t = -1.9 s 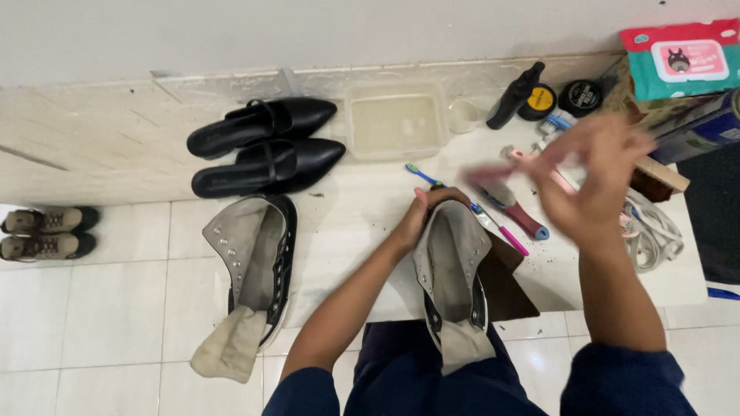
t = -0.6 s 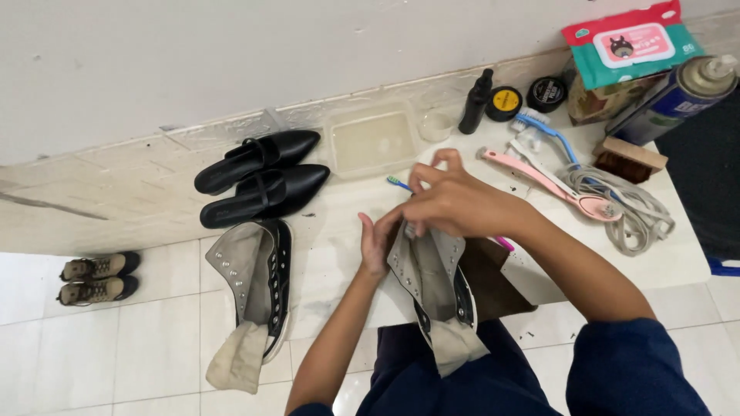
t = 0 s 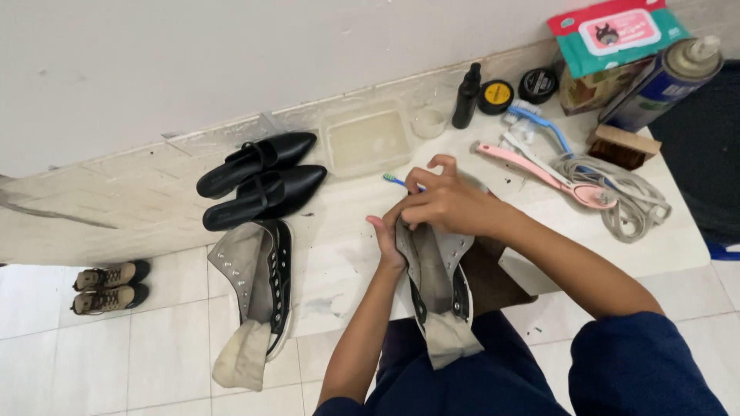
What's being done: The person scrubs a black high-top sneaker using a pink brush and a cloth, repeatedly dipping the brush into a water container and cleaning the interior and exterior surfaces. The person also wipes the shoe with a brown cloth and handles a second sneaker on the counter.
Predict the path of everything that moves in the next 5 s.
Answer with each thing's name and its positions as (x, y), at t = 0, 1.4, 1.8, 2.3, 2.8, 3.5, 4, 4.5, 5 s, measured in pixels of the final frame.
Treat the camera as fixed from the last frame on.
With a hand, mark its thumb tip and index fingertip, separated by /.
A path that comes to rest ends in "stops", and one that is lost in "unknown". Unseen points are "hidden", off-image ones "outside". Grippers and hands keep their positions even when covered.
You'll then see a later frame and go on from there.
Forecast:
black high-top sneaker: (436, 283) (434, 268) (434, 270) (437, 274) (436, 276) (435, 276) (440, 271) (431, 267) (408, 258)
pink scrubbing brush: (416, 214) (447, 208) (445, 214) (440, 209) (434, 203) (436, 205) (518, 139) (438, 115) (437, 101)
left hand: (362, 218)/(420, 202) (381, 194)/(448, 192) (390, 200)/(453, 195) (393, 197)/(445, 183) (384, 199)/(450, 186) (385, 204)/(451, 184) (424, 254)/(427, 246) (449, 254)/(443, 241) (387, 236)/(406, 229)
right hand: (404, 228)/(421, 222) (438, 218)/(445, 231) (453, 225)/(450, 230) (438, 196)/(438, 204) (419, 194)/(431, 209) (423, 207)/(431, 219) (540, 133)/(549, 131) (442, 111)/(443, 111) (449, 98)/(446, 93)

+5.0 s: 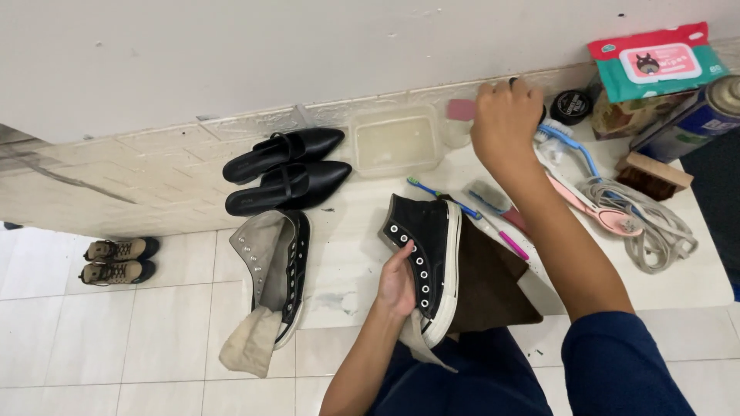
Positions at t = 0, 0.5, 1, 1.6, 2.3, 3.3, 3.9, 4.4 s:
black high-top sneaker: (428, 263) (428, 264) (447, 263) (452, 263) (450, 265) (443, 260) stops
pink scrubbing brush: (474, 111) (432, 124) (477, 249) (474, 295) (477, 263) (466, 121) (485, 198) (463, 271)
left hand: (409, 239)/(428, 234) (408, 236)/(442, 234) (432, 238)/(469, 245) (441, 239)/(480, 246) (430, 236)/(469, 241) (421, 226)/(456, 227) (422, 226)/(459, 228) (430, 227)/(465, 230)
right hand: (487, 109)/(485, 103) (444, 119)/(442, 120) (459, 232)/(484, 245) (466, 262)/(486, 271) (477, 230)/(492, 240) (477, 119)/(473, 115) (486, 178)/(500, 186) (453, 258)/(476, 244)

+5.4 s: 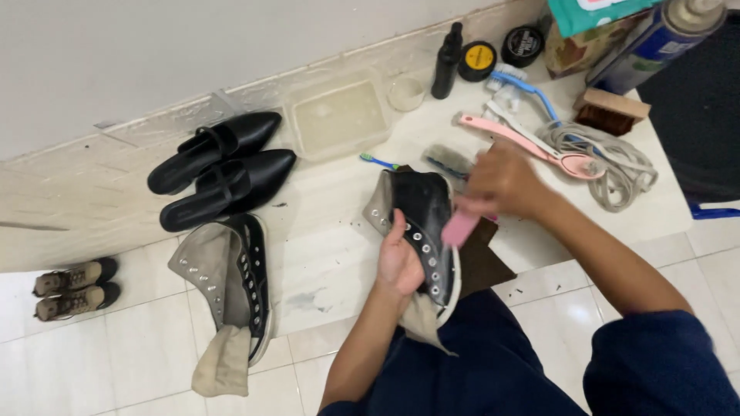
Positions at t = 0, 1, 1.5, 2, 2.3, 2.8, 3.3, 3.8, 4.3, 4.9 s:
pink scrubbing brush: (468, 216) (434, 99) (387, 54) (406, 73) (438, 138) (427, 227) (449, 197) (453, 167) (442, 164) (392, 88)
left hand: (398, 205)/(441, 206) (380, 204)/(419, 198) (374, 203)/(413, 191) (374, 199)/(419, 188) (373, 193)/(417, 182) (382, 210)/(425, 200) (384, 203)/(431, 197) (394, 204)/(436, 197) (374, 206)/(416, 180) (387, 201)/(416, 175)
right hand: (447, 216)/(479, 209) (422, 86)/(455, 92) (399, 53)/(398, 46) (427, 71)/(424, 73) (434, 113)/(455, 128) (416, 188)/(438, 192) (438, 174)/(458, 185) (447, 157)/(457, 165) (426, 153)/(441, 163) (388, 81)/(405, 79)

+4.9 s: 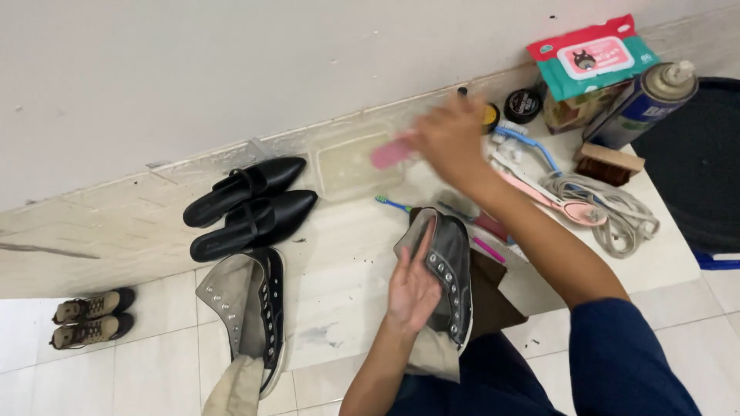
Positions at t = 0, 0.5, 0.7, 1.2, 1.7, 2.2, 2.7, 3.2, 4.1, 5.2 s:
black high-top sneaker: (442, 281) (439, 283) (435, 282) (439, 291) (435, 291) (433, 286) (429, 294) (386, 266) (405, 294) (400, 302)
pink scrubbing brush: (408, 144) (409, 134) (460, 182) (467, 238) (483, 247) (458, 332) (453, 279) (451, 250) (451, 264) (449, 263)
left hand: (402, 244)/(429, 221) (423, 246)/(445, 245) (405, 246)/(436, 239) (404, 263)/(446, 257) (402, 262)/(443, 254) (404, 263)/(444, 257) (393, 271)/(432, 258) (318, 308)/(372, 259) (381, 308)/(427, 279) (354, 329)/(401, 286)
right hand: (405, 139)/(420, 137) (415, 126)/(416, 130) (451, 163)/(467, 176) (446, 242)/(476, 238) (460, 241)/(502, 243) (436, 297)/(470, 291) (432, 275)/(460, 268) (440, 213)/(469, 234) (448, 237)/(462, 257) (447, 216)/(465, 237)

